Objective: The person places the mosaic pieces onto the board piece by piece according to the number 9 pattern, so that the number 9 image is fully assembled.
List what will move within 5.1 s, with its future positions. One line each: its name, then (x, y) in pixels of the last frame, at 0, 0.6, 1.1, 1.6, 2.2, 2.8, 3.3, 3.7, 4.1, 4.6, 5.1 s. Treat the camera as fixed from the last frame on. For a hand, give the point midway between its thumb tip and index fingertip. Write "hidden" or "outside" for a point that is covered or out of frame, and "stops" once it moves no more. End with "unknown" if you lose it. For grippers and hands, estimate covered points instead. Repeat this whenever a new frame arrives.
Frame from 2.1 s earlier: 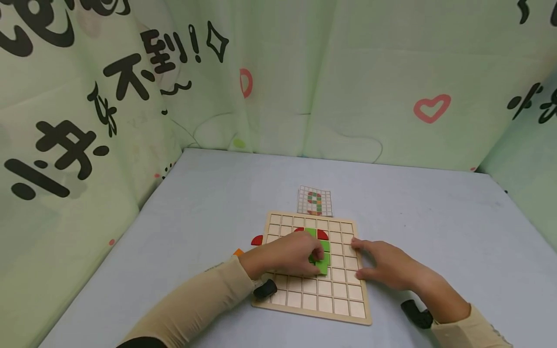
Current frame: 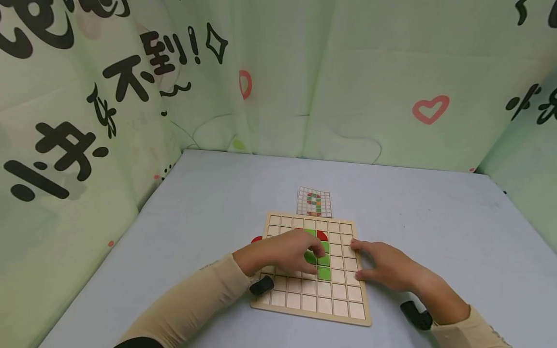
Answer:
left hand: (326, 264) (304, 245) (285, 239) (271, 238) (259, 240) (252, 248) (249, 252) (247, 253) (246, 251) (246, 249) (247, 247)

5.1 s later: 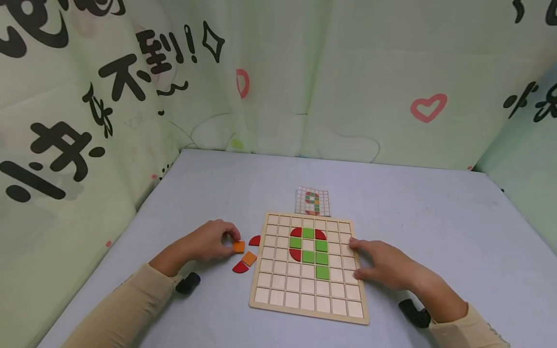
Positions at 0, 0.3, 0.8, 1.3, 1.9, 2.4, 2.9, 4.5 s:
orange square tile: (238, 246) (243, 245) (258, 248) (273, 254) (291, 262) (301, 266) (312, 272) (320, 286)
left hand: (245, 246) (250, 244) (264, 247) (279, 253) (297, 261) (306, 265) (316, 270) (323, 283)

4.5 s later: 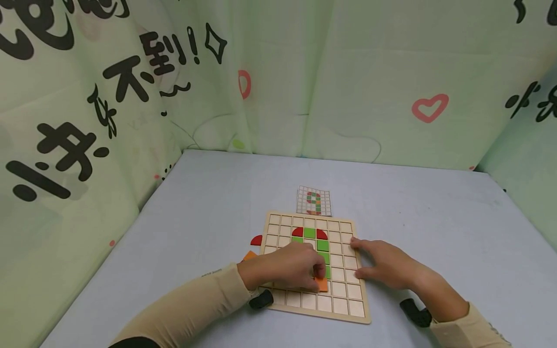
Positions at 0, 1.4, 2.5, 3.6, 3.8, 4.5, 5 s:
left hand: (325, 283) (327, 284) (325, 271) (289, 249) (284, 247) (273, 240) (270, 238)

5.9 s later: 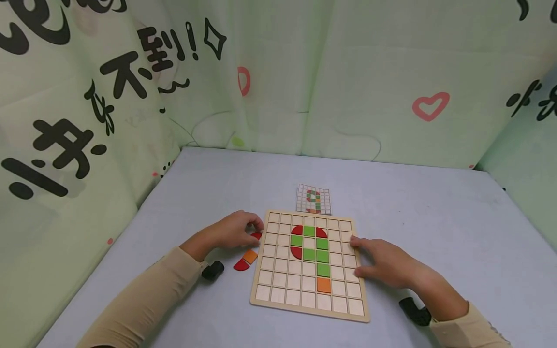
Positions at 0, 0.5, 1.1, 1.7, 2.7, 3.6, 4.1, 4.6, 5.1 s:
red quarter-circle tile: (257, 236) (256, 236) (255, 235) (254, 234) (255, 233) (267, 237) (284, 245) (301, 254) (313, 267)
wooden grid board: (310, 263) (310, 263) (310, 263) (310, 263) (310, 263) (309, 258) (309, 254) stops
left hand: (269, 236) (267, 235) (266, 233) (269, 235) (264, 233) (277, 238) (293, 245) (310, 254) (322, 265)

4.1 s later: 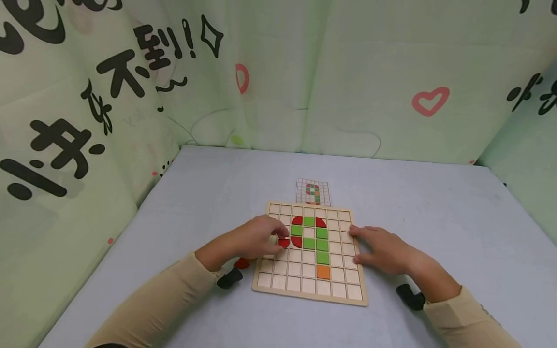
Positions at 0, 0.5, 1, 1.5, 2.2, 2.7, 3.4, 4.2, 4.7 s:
red quarter-circle tile: (284, 243) (301, 251) (313, 264) (318, 271) (322, 278) (326, 283) stops
left hand: (293, 242) (310, 251) (322, 262) (326, 270) (330, 278) (333, 283) (331, 285) (325, 274) (311, 260)

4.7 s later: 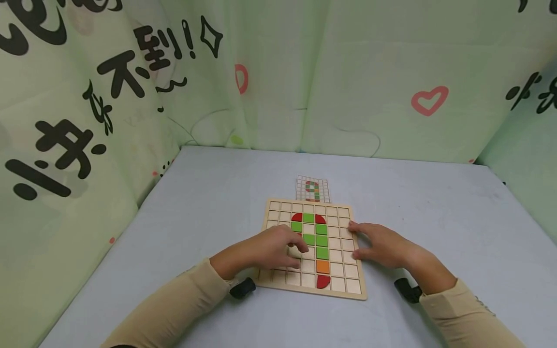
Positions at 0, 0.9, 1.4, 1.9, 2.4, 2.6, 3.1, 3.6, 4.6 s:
left hand: (311, 259) (281, 246) (267, 245) (258, 249) stops

